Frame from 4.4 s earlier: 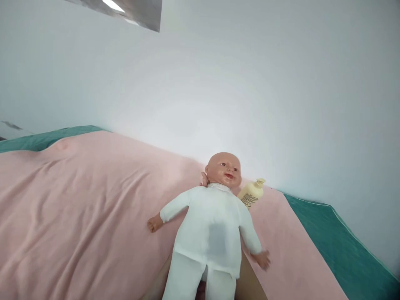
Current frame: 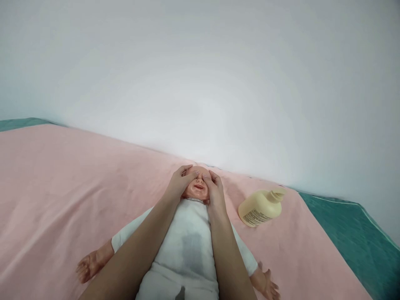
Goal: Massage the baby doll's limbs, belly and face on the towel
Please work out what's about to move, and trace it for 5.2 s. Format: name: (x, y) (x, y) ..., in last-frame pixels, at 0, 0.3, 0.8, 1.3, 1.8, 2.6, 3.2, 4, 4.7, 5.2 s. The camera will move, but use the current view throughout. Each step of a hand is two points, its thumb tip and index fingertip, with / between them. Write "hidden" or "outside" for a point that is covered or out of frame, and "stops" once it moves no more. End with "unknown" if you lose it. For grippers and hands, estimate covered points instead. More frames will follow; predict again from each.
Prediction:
left hand: (198, 171)/(194, 166) (196, 170)/(194, 165) (190, 169)/(192, 165) (199, 172)/(193, 166) (194, 169)/(194, 164) (199, 173)/(193, 166) (190, 170)/(193, 165) (196, 171)/(193, 166) (196, 167)/(195, 166) (196, 171)/(194, 166)

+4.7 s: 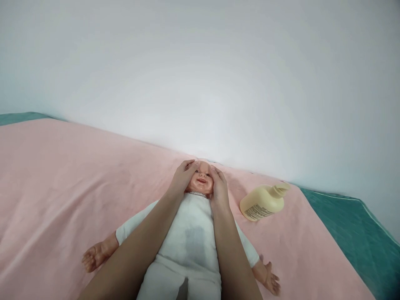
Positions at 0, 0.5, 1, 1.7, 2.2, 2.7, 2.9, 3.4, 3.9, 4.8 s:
left hand: (198, 162)/(197, 161) (199, 166)/(196, 161) (194, 163)/(195, 161) (196, 165)/(195, 161) (193, 164)/(195, 160) (200, 178)/(195, 165) (202, 185)/(193, 165) (197, 183)/(187, 165) (192, 177)/(186, 165) (194, 180)/(186, 165)

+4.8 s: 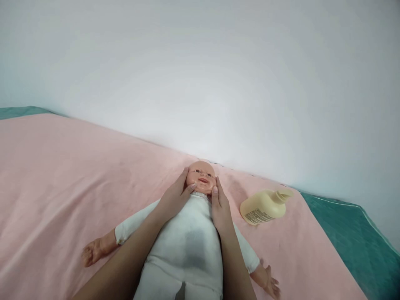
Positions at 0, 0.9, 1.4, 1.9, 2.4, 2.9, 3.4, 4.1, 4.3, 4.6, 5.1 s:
right hand: (215, 184)/(217, 175) (210, 186)/(217, 176) (211, 184)/(217, 176) (205, 186)/(217, 175) (214, 184)/(217, 175) (204, 186)/(218, 176) (213, 184)/(218, 175) (206, 186)/(218, 176) (206, 186)/(218, 176) (212, 185)/(218, 175) (210, 185)/(217, 176)

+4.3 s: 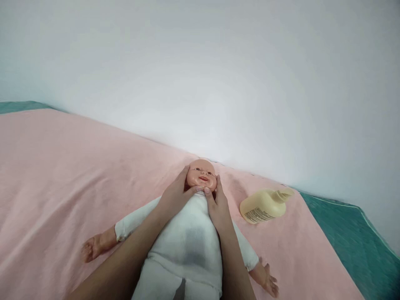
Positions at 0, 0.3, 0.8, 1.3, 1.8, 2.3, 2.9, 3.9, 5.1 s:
left hand: (201, 185)/(192, 165) (195, 179)/(189, 164) (197, 178)/(189, 164) (199, 184)/(190, 165) (191, 176)/(187, 165) (191, 173)/(185, 164) (239, 172)/(233, 183) (286, 181)/(287, 203) (231, 270)/(230, 209)
right hand: (207, 184)/(218, 174) (213, 183)/(218, 174) (211, 183)/(218, 174) (205, 185)/(218, 174) (216, 183)/(217, 173) (217, 183)/(217, 174) (335, 211)/(319, 193) (309, 201)/(299, 192) (230, 208)/(202, 184)

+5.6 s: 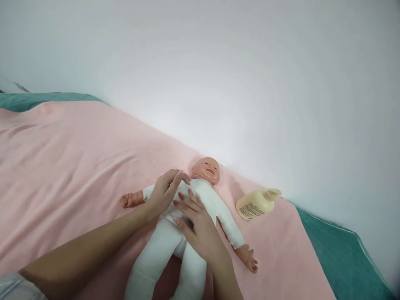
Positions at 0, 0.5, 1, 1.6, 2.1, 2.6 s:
left hand: (181, 173)/(188, 184) (196, 208)/(201, 212) (198, 228)/(211, 220) (185, 187)/(189, 177) (182, 184)/(185, 176) (197, 210)/(206, 202)
right hand: (177, 215)/(173, 198) (194, 217)/(207, 188) (199, 231)/(212, 191) (191, 235)/(196, 197) (187, 212)/(194, 187) (200, 222)/(213, 194)

